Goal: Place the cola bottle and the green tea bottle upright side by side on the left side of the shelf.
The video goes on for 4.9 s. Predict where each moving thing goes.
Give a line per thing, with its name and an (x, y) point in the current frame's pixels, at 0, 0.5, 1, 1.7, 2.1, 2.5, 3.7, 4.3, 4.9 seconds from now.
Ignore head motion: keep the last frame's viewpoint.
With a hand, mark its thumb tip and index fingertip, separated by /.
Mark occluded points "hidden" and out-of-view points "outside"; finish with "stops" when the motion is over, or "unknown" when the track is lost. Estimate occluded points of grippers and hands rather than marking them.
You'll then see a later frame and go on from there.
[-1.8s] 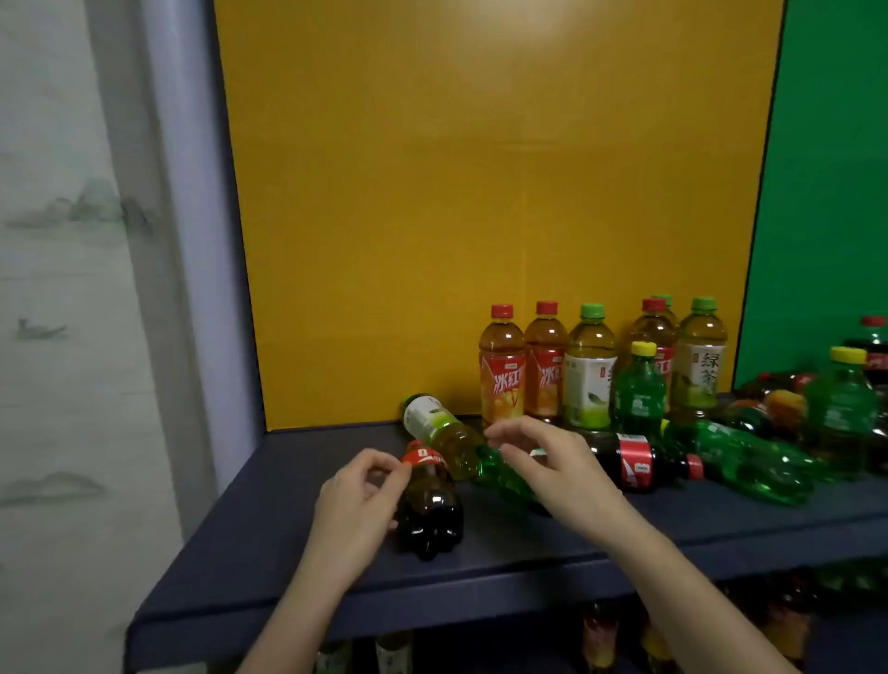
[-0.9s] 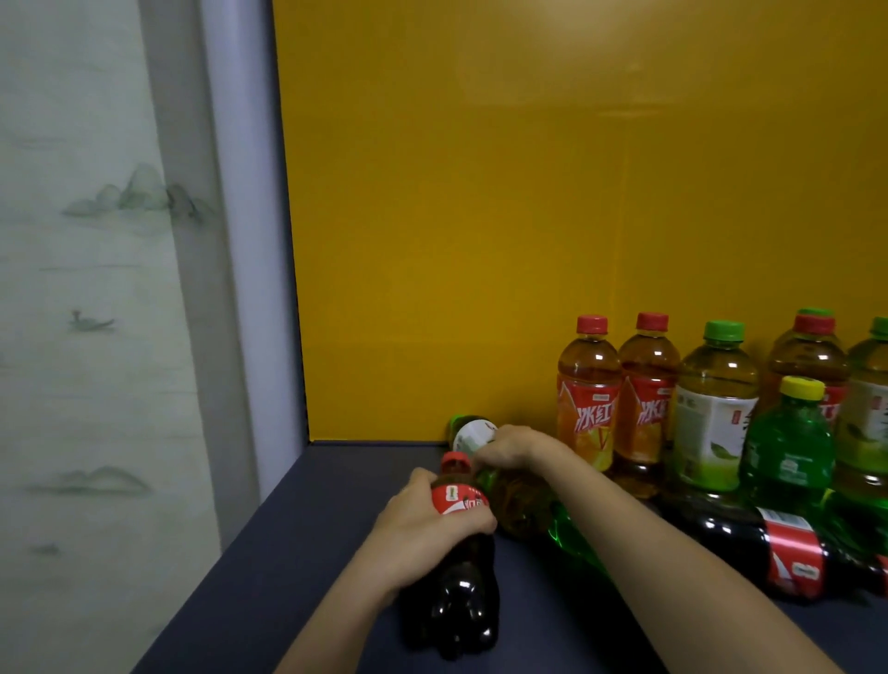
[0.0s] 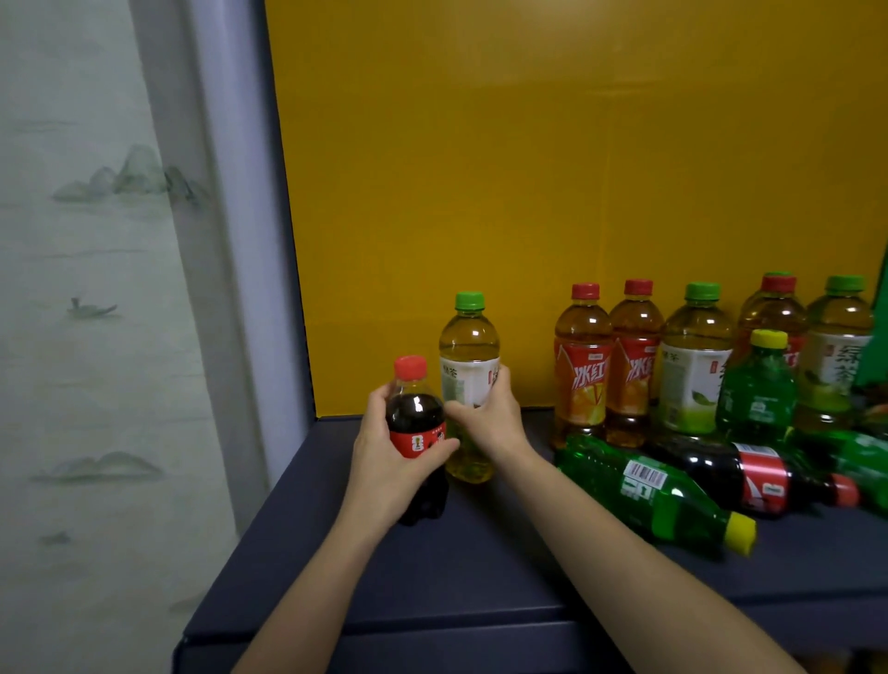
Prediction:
green Sprite bottle with yellow cap: (649, 491) (649, 491) (662, 501) (636, 481) (600, 430) (567, 426) (624, 425) stops
small cola bottle with red cap: (753, 477) (753, 477) (757, 477) (750, 456) (681, 437) (651, 424) (624, 429) stops
green Sprite bottle with yellow cap: (853, 466) (853, 466) (853, 466) (853, 466) (853, 466) (853, 466) outside (886, 477) (841, 445)
small cola bottle with red cap: outside outside outside outside outside outside outside outside (871, 447)
left hand: (457, 442)/(412, 378) (512, 437)/(504, 400) (688, 536)/(709, 452) (660, 517)/(664, 440) (657, 452)/(610, 397) (606, 429)/(564, 394) outside/(801, 426) outside/(812, 402) outside/(812, 370)
right hand: (439, 404)/(475, 371) (663, 394)/(644, 377) (796, 519)/(785, 452) (788, 499)/(783, 423) (690, 433)/(681, 372) (656, 428)/(658, 370) outside outside/(880, 429) (842, 410)/outside

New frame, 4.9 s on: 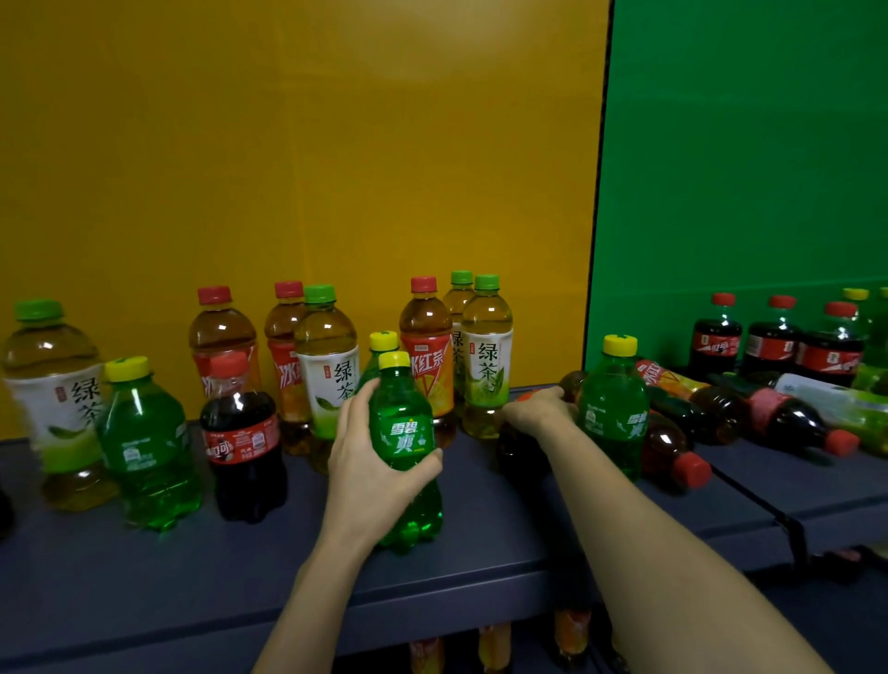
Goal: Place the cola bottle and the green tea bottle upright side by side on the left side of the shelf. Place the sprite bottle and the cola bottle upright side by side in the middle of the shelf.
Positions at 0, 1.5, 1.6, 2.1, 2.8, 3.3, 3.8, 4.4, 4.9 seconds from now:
green Sprite bottle with yellow cap: (404, 447) (381, 439) stops
small cola bottle with red cap: (524, 439) (476, 416) stops
iced black tea bottle with red cap: (663, 447) (663, 447) (663, 447) (644, 426) (618, 428) (629, 379) (584, 333) (547, 342) (551, 335)
small cola bottle with red cap: hidden (674, 401) (674, 401) (657, 401) (635, 411) (684, 347) (670, 395) (656, 394) (652, 395)
left hand: (448, 453)/(389, 373) (654, 513)/(659, 488) (697, 510)/(708, 458) (634, 457)/(663, 382) (626, 446)/(642, 407) (650, 406)/(633, 358) (622, 335)/(579, 313) (580, 315)/(526, 316) (623, 342)/(609, 313)
right hand: (493, 406)/(563, 390) (672, 448)/(650, 438) (715, 427)/(694, 419) (657, 383)/(651, 374) (618, 401)/(624, 372) (676, 351)/(689, 321) (652, 415)/(675, 358) (639, 417)/(655, 359) (679, 406)/(677, 356)

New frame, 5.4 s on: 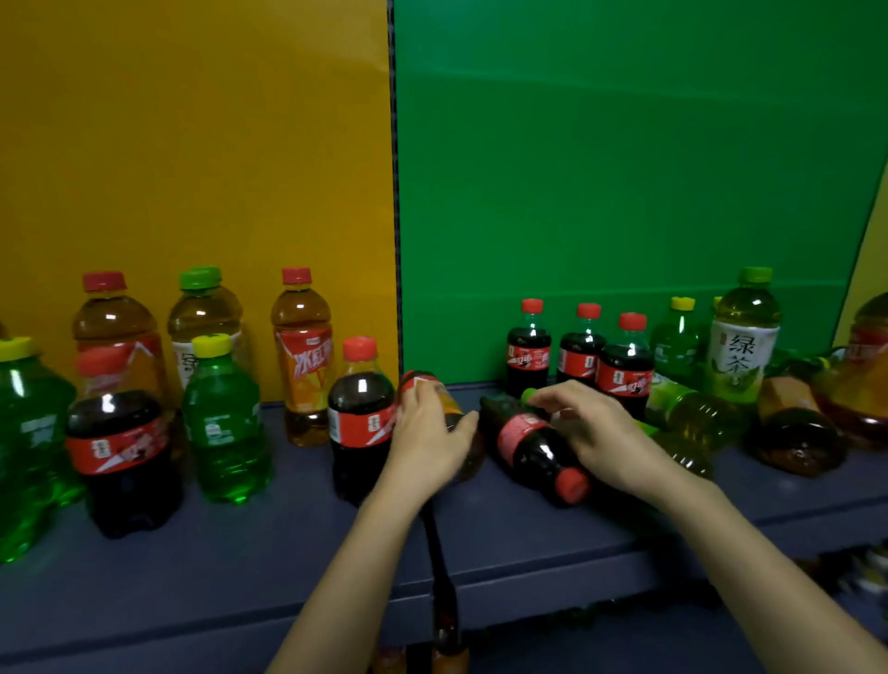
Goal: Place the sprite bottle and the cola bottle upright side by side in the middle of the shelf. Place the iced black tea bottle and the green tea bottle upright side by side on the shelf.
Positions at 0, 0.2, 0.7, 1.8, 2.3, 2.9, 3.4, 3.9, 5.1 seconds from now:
iced black tea bottle with red cap: (444, 414) (440, 430) (432, 431) (461, 374) (448, 375) stops
small cola bottle with red cap: (529, 446) (535, 453) (531, 455) (529, 401) stops
green tea bottle with white label: (666, 447) (666, 447) (666, 447) (666, 447) (666, 447) (619, 447) (600, 450) (618, 433) (610, 382)
green tea bottle with white label: (690, 411) (690, 411) (690, 411) (690, 411) (688, 411) (686, 410) (665, 410) (677, 386) (694, 370)
left hand: (474, 406)/(441, 379) (468, 389)/(412, 381) (472, 403)/(425, 409) (497, 392)/(437, 343) (545, 406)/(554, 407) (634, 397)/(547, 397) (614, 402)/(526, 405) (636, 391)/(558, 382) (660, 398)/(605, 346)
right hand: (566, 424)/(526, 402) (570, 434)/(499, 413) (549, 460)/(488, 426) (508, 406)/(515, 366) (640, 374)/(627, 364) (658, 394)/(663, 378) (638, 409)/(643, 368) (654, 400)/(674, 349) (693, 412)/(732, 351)

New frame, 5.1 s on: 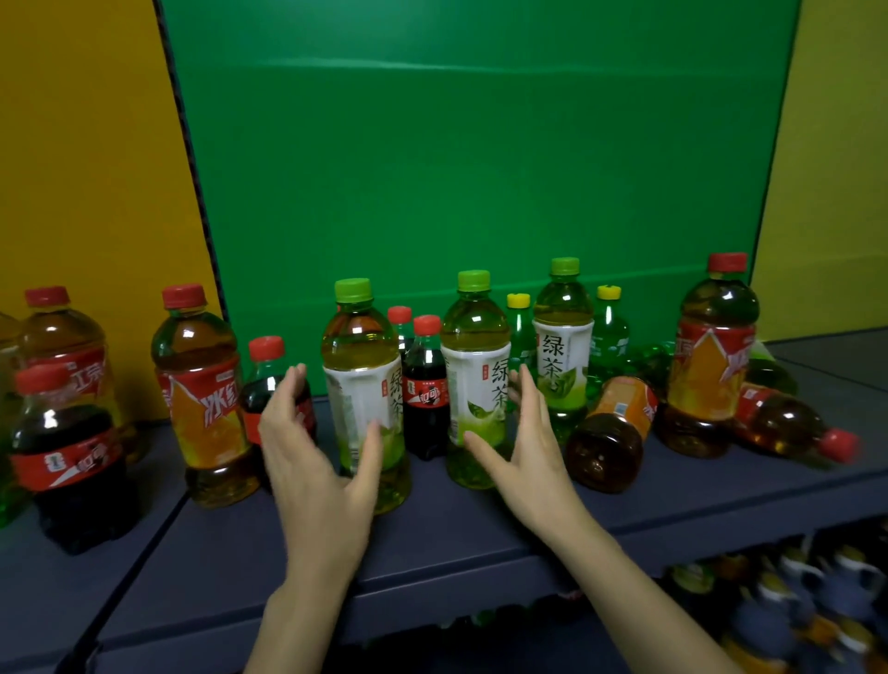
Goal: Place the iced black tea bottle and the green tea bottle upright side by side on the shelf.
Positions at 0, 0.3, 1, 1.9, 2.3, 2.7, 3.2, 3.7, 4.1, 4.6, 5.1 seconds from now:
iced black tea bottle with red cap: (613, 432) (613, 432) (643, 404) (641, 387) (654, 358) (617, 365) (615, 362) (632, 365) stops
iced black tea bottle with red cap: (784, 422) (784, 422) (777, 413) (811, 379) (786, 334) (731, 313) (720, 328) stops
green Sprite bottle with yellow cap: (649, 364) (649, 364) (649, 364) (649, 364) (649, 364) (649, 364) (649, 364) (649, 364) (649, 364) (664, 372) (742, 341)
green tea bottle with white label: (767, 370) (767, 370) (767, 370) (767, 370) (767, 370) (767, 370) (767, 370) (847, 390) (864, 381) (851, 380) (852, 333)
left hand: (384, 417)/(299, 362) (564, 456)/(556, 424) (668, 404)/(619, 380) (673, 398)/(609, 373) (690, 391)/(622, 362) (660, 389)/(587, 357) (659, 393)/(580, 356) (846, 398)/(826, 394) (777, 393)/(762, 353) (702, 377)/(686, 343) (792, 321)/(751, 306)
right hand: (463, 427)/(519, 353) (613, 450)/(590, 407) (809, 414)/(750, 380) (809, 414)/(768, 351) (787, 360)/(749, 313) (719, 305)/(709, 291) (722, 306)/(689, 303) (804, 371)/(832, 339) (855, 387)/(827, 351) (850, 382)/(831, 355) (853, 350)/(850, 327)

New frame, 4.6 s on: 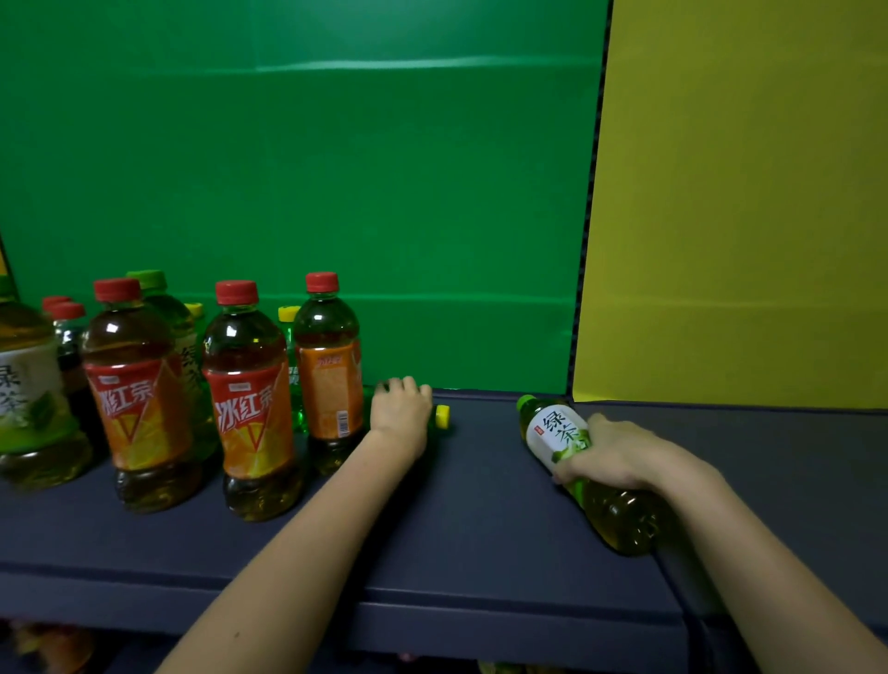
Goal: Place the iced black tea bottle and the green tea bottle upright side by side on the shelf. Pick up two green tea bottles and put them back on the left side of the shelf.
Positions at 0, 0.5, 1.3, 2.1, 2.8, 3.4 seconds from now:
green Sprite bottle with yellow cap: (413, 414) (450, 392) stops
green tea bottle with white label: (588, 470) (573, 407) (538, 400) (239, 416) (101, 435) (80, 433)
green tea bottle with white label: (169, 317) (169, 317) (169, 317) (169, 317) (158, 371) (57, 379)
left hand: (403, 428)/(415, 384) (481, 378)/(442, 352) (436, 436)/(416, 408) (113, 398)/(105, 370) (179, 397)/(155, 380) (97, 401)/(34, 374)
right hand: (547, 471)/(583, 432) (540, 430)/(574, 399) (492, 434)/(537, 378) (203, 435)/(323, 391) (99, 466)/(193, 400) (61, 475)/(152, 405)

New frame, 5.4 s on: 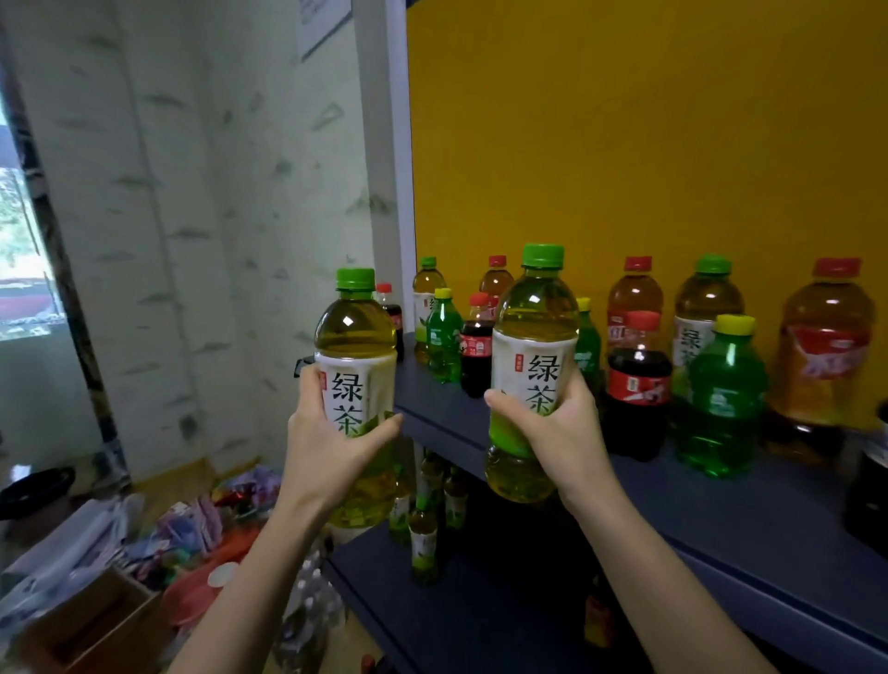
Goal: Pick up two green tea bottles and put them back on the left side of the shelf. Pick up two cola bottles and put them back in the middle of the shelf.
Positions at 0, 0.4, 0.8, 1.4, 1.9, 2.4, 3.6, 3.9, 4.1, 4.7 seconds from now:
small cola bottle with red cap: hidden hidden hidden (365, 315) (365, 315) (376, 322) (424, 378) (625, 496) outside outside
small cola bottle with red cap: (477, 346) (477, 346) (477, 346) (477, 346) (477, 346) (479, 346) (641, 566) outside hidden hidden
green tea bottle with white label: (531, 374) (474, 347) (435, 337) (428, 330) (424, 327) (424, 327) (424, 327) hidden hidden hidden
green tea bottle with white label: (357, 396) (362, 356) (382, 334) (410, 325) (412, 327) (412, 327) (412, 327) hidden hidden hidden
left hand: (407, 414)/(356, 373) (385, 365)/(353, 333) (383, 342)/(367, 312) (407, 333)/(393, 310) (371, 314)/(364, 299) (385, 336)/(398, 319) (435, 393)/(471, 360) (671, 552)/(695, 477) outside unknown
right hand: (483, 395)/(516, 354) (435, 358)/(469, 329) (401, 342)/(437, 325) (401, 341)/(434, 326) (438, 327)/(475, 306) (446, 353)/(488, 331) (564, 505)/(651, 484) outside unknown

